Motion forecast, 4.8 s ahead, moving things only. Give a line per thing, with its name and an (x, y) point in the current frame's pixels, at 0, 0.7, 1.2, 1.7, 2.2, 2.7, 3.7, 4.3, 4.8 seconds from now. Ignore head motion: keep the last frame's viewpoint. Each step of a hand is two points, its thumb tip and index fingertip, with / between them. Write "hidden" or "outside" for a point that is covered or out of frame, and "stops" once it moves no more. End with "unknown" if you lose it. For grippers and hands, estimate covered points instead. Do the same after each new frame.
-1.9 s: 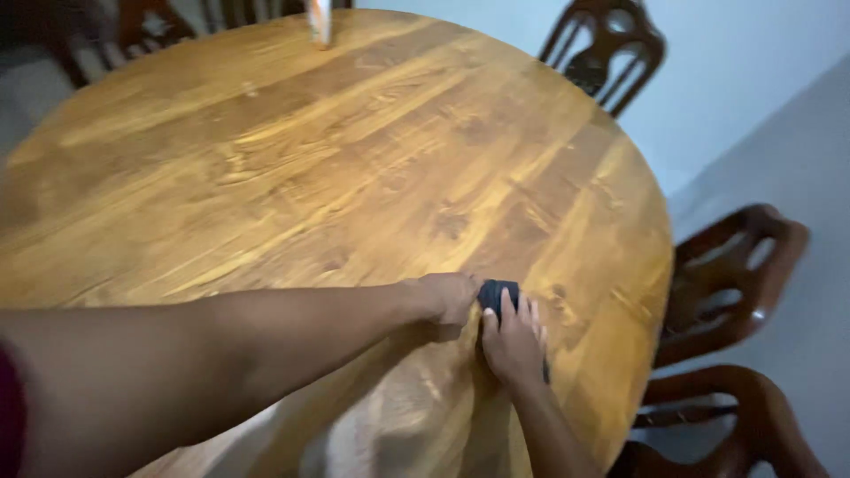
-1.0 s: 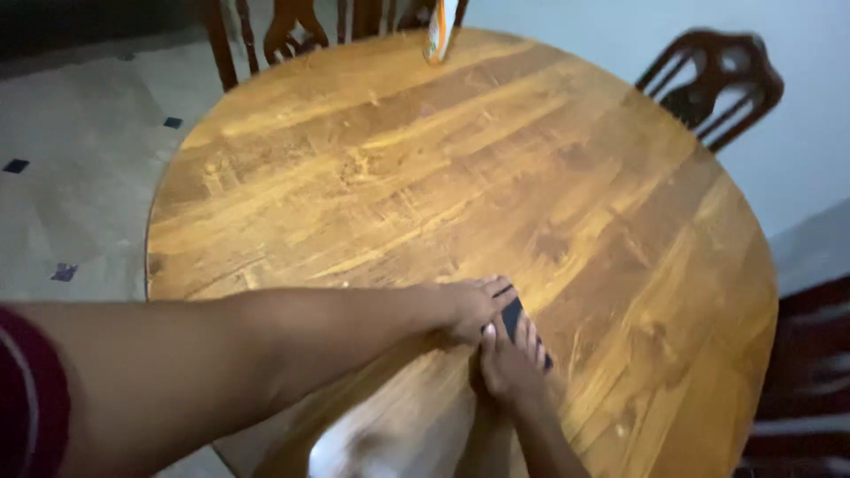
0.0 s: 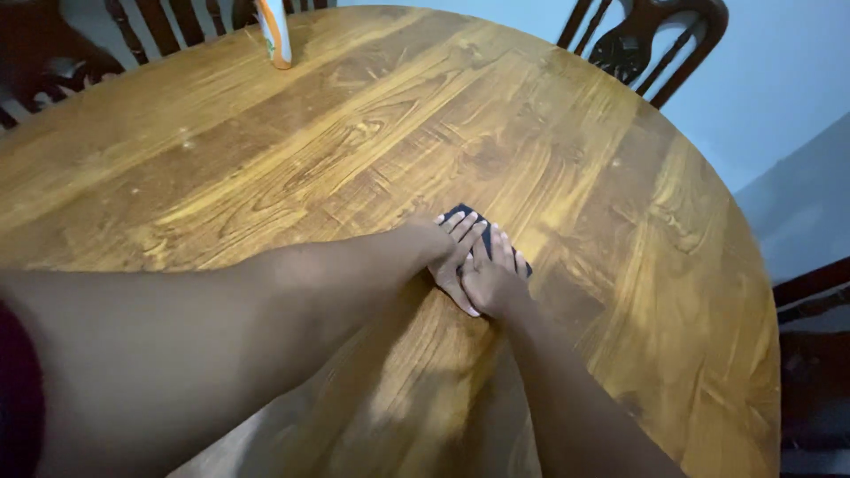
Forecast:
dark cleaning cloth: (485, 243) (333, 384) (216, 444) (314, 270) (357, 207) (163, 272) (199, 134) (213, 90) (220, 90)
white and orange spray bottle: (274, 27) (274, 27) (274, 27) (274, 27) (274, 27) (274, 27) (274, 27) (274, 27) (276, 10)
left hand: (467, 319)/(478, 228) (290, 458)/(341, 354) outside/(225, 412) (282, 335)/(321, 254) (332, 243)/(361, 195) (105, 327)/(170, 250) (169, 164)/(207, 120) (171, 122)/(236, 86) (174, 122)/(242, 85)
right hand: (468, 260)/(480, 232) (287, 428)/(329, 372) (178, 470)/(235, 414) (291, 288)/(324, 252) (328, 212)/(354, 190) (134, 291)/(178, 258) (169, 138)/(206, 123) outside outside

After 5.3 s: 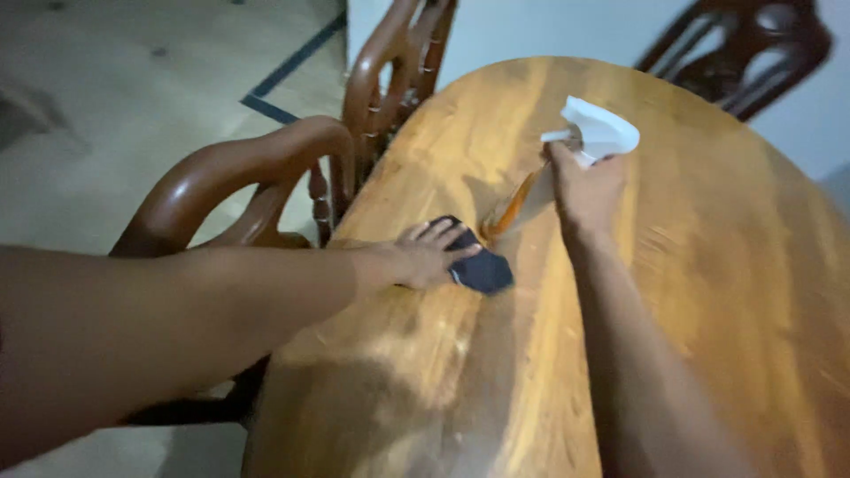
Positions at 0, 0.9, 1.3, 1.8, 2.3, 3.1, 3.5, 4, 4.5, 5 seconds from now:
dark cleaning cloth: (471, 259) (593, 373) (623, 426) (553, 392) (546, 359) outside outside outside outside outside
white and orange spray bottle: (538, 190) outside outside outside outside outside outside outside hidden outside
left hand: (455, 288)/(473, 247) (561, 363)/(586, 358) (578, 410)/(610, 411) (496, 378)/(535, 383) (493, 348)/(519, 353) outside outside outside outside outside
right hand: (547, 141)/(561, 128) (665, 460)/(672, 470) outside outside (734, 474)/outside outside outside unknown

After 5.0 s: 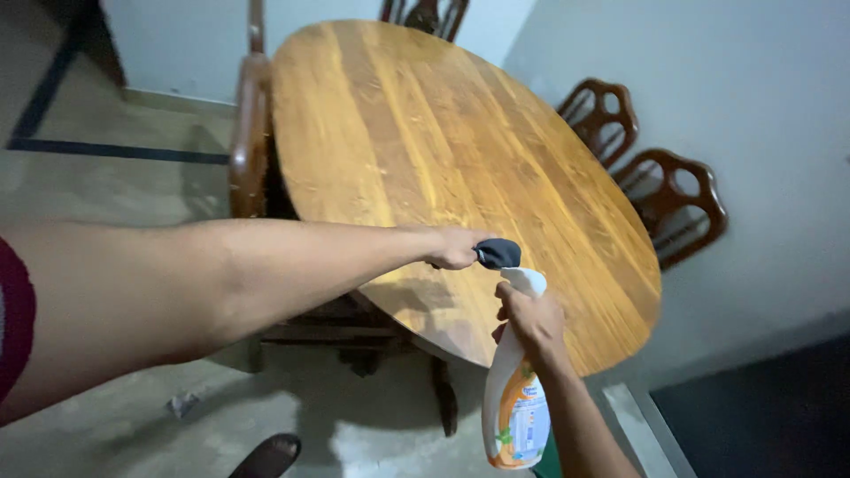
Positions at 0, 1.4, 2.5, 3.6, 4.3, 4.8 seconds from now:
dark cleaning cloth: (493, 252) (439, 196) (652, 448) outside outside outside
white and orange spray bottle: (518, 392) (482, 279) outside outside outside outside
left hand: (469, 253)/(501, 242) (421, 201)/(436, 191) (638, 448)/(658, 439) outside outside outside
right hand: (501, 291)/(504, 293) (516, 199)/(522, 219) (702, 455)/outside outside outside outside

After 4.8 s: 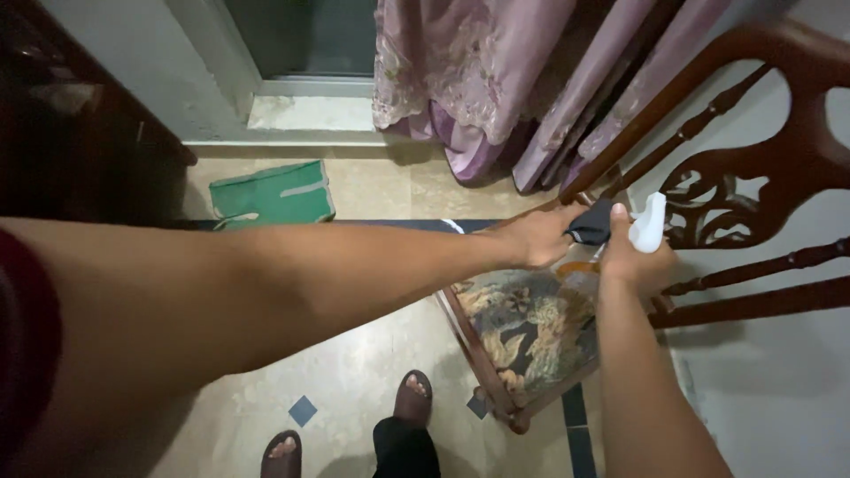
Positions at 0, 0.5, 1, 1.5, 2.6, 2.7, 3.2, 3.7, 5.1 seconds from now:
dark cleaning cloth: (590, 224) (581, 233) (578, 250) (567, 260) (526, 252) (503, 251) (291, 220) outside outside
white and orange spray bottle: (594, 266) (590, 252) (594, 267) (592, 272) (579, 283) (579, 283) (579, 283) hidden hidden
left hand: (569, 238)/(588, 211) (566, 246)/(583, 218) (561, 262)/(577, 240) (552, 269)/(568, 251) (512, 258)/(533, 229) (489, 258)/(504, 231) (272, 242)/(286, 213) outside outside
right hand: (616, 209)/(628, 227) (600, 225)/(613, 240) (598, 239)/(614, 254) (585, 258)/(616, 262) (528, 305)/(560, 294) (517, 304)/(537, 293) (289, 222)/(253, 145) outside outside

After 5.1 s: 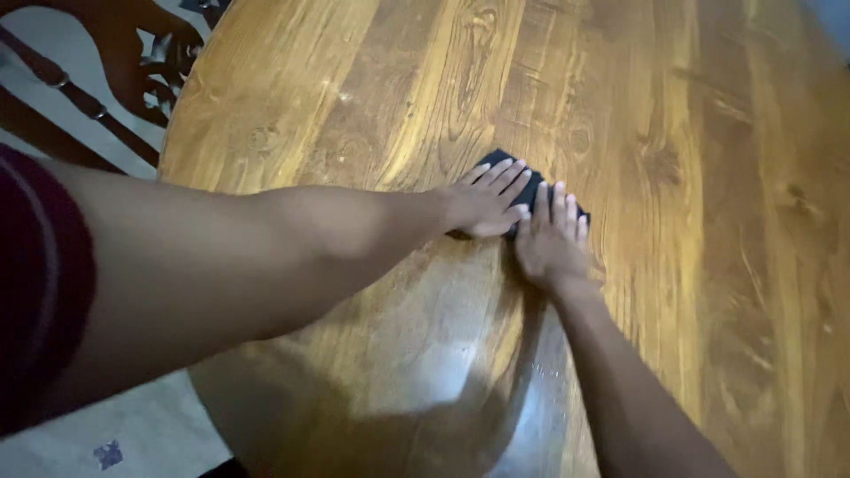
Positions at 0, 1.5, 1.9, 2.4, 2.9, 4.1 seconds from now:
dark cleaning cloth: (527, 194) (530, 371) (584, 289) (569, 475) outside outside
left hand: (524, 210)/(525, 172) (526, 400)/(525, 342) (582, 313)/(573, 266) outside/(557, 441) outside/(603, 477) outside
right hand: (525, 215)/(549, 186) (525, 404)/(551, 360) (579, 316)/(598, 276) outside/(586, 464) outside outside

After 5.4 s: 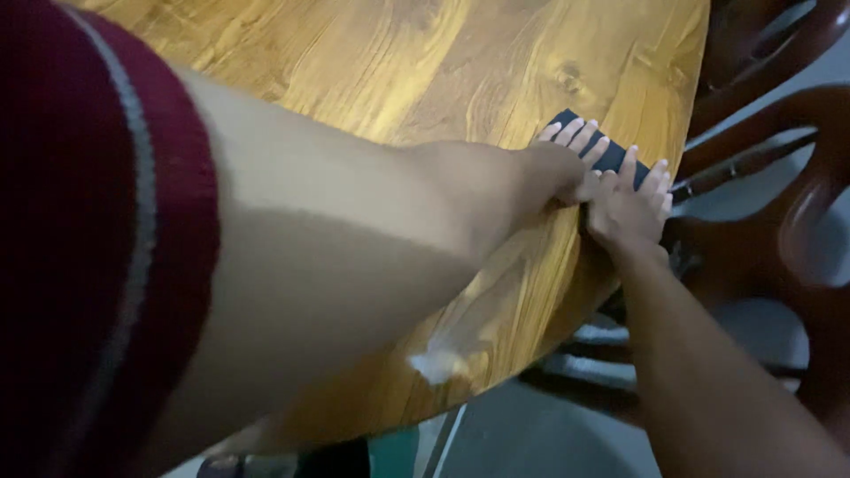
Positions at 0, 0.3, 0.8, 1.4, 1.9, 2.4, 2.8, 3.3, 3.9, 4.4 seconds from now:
dark cleaning cloth: (606, 157) (623, 159) (508, 316) (114, 388) (106, 199) (64, 235) outside (215, 370) (424, 320) (249, 369)
left hand: (604, 175)/(603, 139) (618, 175)/(615, 141) (492, 349)/(513, 293) (75, 427)/(123, 354) (86, 229)/(110, 180) (50, 264)/(77, 204) outside/(18, 301) (197, 402)/(226, 326) (400, 349)/(421, 291) (210, 407)/(257, 344)
right hand: (600, 173)/(638, 149) (613, 176)/(653, 148) (491, 339)/(551, 319) (101, 419)/(154, 374) (97, 224)/(144, 175) (29, 258)/(85, 205) outside/(28, 323) (201, 406)/(251, 361) (414, 338)/(467, 305) (237, 395)/(299, 361)

